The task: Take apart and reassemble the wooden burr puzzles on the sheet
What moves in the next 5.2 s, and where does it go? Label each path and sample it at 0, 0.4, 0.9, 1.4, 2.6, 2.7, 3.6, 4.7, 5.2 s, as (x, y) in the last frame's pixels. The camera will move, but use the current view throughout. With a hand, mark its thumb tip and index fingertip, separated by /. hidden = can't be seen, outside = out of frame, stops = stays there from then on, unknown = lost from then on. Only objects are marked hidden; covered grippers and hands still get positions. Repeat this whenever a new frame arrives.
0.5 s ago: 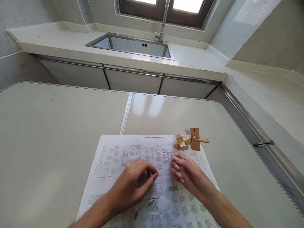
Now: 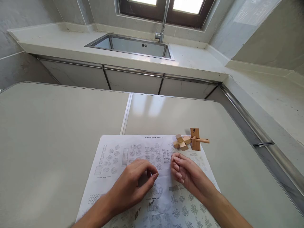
flat notched wooden slat marked 3: (195, 138) (195, 138) (195, 138) (195, 138) (195, 136) (197, 136) (170, 167) (149, 180) (148, 182)
flat slotted wooden slat marked 2: hidden hidden hidden hidden hidden hidden (175, 172) (154, 185) (155, 188)
flat notched wooden slat marked 1: hidden hidden hidden hidden hidden hidden (177, 160) (160, 178) (161, 180)
left hand: (155, 175)/(157, 179) (154, 175)/(156, 179) (154, 175)/(156, 180) (153, 175)/(156, 179) (153, 175)/(156, 180) (153, 175)/(155, 180) (161, 190)/(155, 159) (161, 216)/(156, 160) outside/(162, 164)
right hand: (174, 157)/(175, 163) (180, 154)/(180, 163) (197, 144)/(202, 159) (196, 144)/(197, 153) (194, 145)/(197, 145) (194, 145)/(198, 146) (171, 176)/(169, 185) (165, 178)/(168, 191) (165, 182)/(166, 193)

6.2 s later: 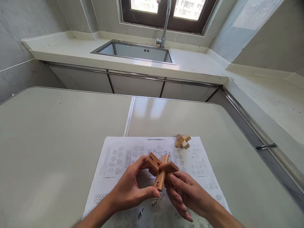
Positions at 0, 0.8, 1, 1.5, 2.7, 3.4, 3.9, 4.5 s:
flat notched wooden slat marked 3: (158, 165) (159, 164) (159, 165) (158, 165) (170, 153) (166, 161) (166, 165) (162, 172)
flat slotted wooden slat marked 2: (162, 174) (164, 172) (164, 174) (163, 175) (174, 160) (170, 165) (169, 168) (167, 179)
flat notched wooden slat marked 1: (169, 168) (170, 166) (170, 167) (170, 168) (150, 152) (128, 141) (122, 144) (120, 145)
left hand: (165, 197)/(160, 170) (156, 171)/(160, 172) (156, 172)/(161, 173) (154, 174)/(158, 176) (144, 159)/(145, 161) (121, 142)/(123, 145) (114, 141)/(114, 147) (145, 160)/(146, 161)
right hand: (170, 176)/(169, 187) (171, 173)/(176, 189) (172, 174)/(178, 191) (171, 175)/(175, 190) (180, 162)/(177, 173) (179, 166)/(172, 165) (179, 170)/(171, 155) (180, 179)/(167, 161)

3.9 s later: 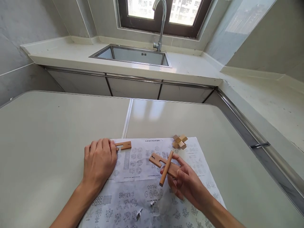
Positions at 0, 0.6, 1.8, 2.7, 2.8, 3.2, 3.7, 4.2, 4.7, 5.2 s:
flat notched wooden slat marked 3: (164, 165) (160, 172) (159, 173) (150, 160) (151, 161) (154, 166) (156, 164) (155, 163) hidden hidden
flat slotted wooden slat marked 2: (166, 168) (165, 179) (173, 182) (168, 170) (167, 171) (164, 173) (162, 175) (156, 173) (151, 173) hidden
left hand: (113, 143)/(112, 149) (143, 161)/(144, 162) (152, 166)/(150, 176) (147, 164)/(143, 170) (147, 165)/(144, 171) (149, 170)/(145, 177) (153, 179)/(157, 176) (149, 176)/(154, 179) (150, 175)/(158, 164) (141, 163)/(149, 159)
right hand: (176, 170)/(168, 156) (176, 178)/(165, 162) (176, 176)/(167, 169) (169, 168)/(168, 158) (170, 168)/(168, 157) (169, 170)/(165, 157) (166, 171)/(163, 157) (165, 174)/(159, 159) (163, 179)/(156, 164) (167, 172)/(163, 162)

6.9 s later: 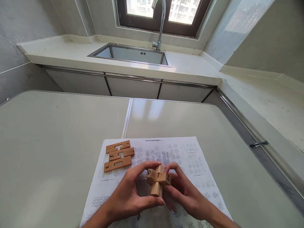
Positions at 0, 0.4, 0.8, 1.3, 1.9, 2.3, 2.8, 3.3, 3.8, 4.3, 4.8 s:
light wooden block with wide notch: (158, 182) (160, 187) (155, 176) (152, 172) (158, 181) (151, 174) (150, 173) (148, 181) (135, 188) (101, 201) (99, 188)
light notched wooden block with circled number: (153, 175) (155, 173) (152, 167) (152, 164) (158, 170) (165, 160) (162, 168) (159, 175) (147, 181) (113, 185) (110, 175)
light notched wooden block: (164, 179) (167, 180) (166, 174) (165, 170) (161, 169) (158, 168) (158, 168) (154, 178) (141, 186) (107, 195) (105, 182)
left hand: (164, 202)/(160, 166) (166, 201)/(158, 169) (163, 188)/(155, 163) (157, 181)/(150, 156) (162, 192)/(157, 163) (155, 181)/(151, 163) (154, 178)/(150, 161) (158, 186)/(160, 164) (143, 188)/(145, 169) (114, 195)/(104, 179) (109, 174)/(95, 160)
right hand: (169, 186)/(168, 179) (165, 183)/(166, 174) (163, 182)/(160, 170) (167, 174)/(168, 171) (168, 176)/(163, 171) (171, 165)/(171, 165) (168, 174)/(167, 171) (163, 186)/(159, 177) (163, 181)/(159, 178) stops

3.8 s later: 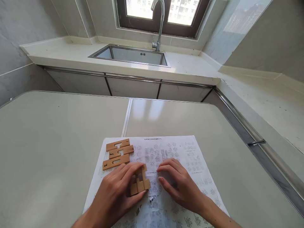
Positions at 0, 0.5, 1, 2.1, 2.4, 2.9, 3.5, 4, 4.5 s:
flat slotted wooden slat marked 2: (116, 162) (116, 162) (116, 162) (117, 160) (118, 161) (118, 161) (118, 160) (119, 158) (122, 158)
flat notched wooden slat marked 1: (118, 144) (118, 144) (118, 144) (125, 143) stops
light wooden block with wide notch: (134, 185) (101, 197) (99, 184) stops
light notched wooden block with circled number: (145, 178) (112, 182) (110, 172) stops
light notched wooden block: (140, 182) (106, 191) (104, 178) stops
left hand: (141, 185)/(143, 167) (113, 192)/(104, 176) (109, 171)/(95, 158) (119, 140)/(117, 138) (122, 147)/(123, 143) (118, 154)/(123, 148) (113, 153)/(124, 148) (114, 152)/(122, 148) (118, 153)/(121, 151)

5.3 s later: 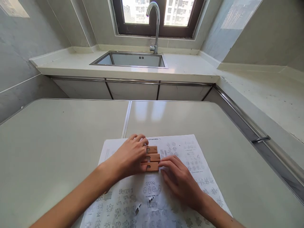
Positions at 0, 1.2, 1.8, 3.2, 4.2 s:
flat notched wooden slat marked 3: (149, 158) (160, 163) (164, 169) (158, 166) (160, 163)
flat slotted wooden slat marked 2: (148, 167) (167, 178) (178, 150) (166, 160) (162, 164)
flat notched wooden slat marked 1: (147, 149) (152, 154) stops
left hand: (147, 163)/(144, 160) (151, 162)/(154, 158) (160, 173)/(157, 174) (160, 168)/(160, 179) (158, 166)/(161, 173)
right hand: (164, 170)/(158, 169) (167, 184)/(168, 173) (177, 149)/(178, 158) (169, 169)/(161, 150) (169, 168)/(168, 148)

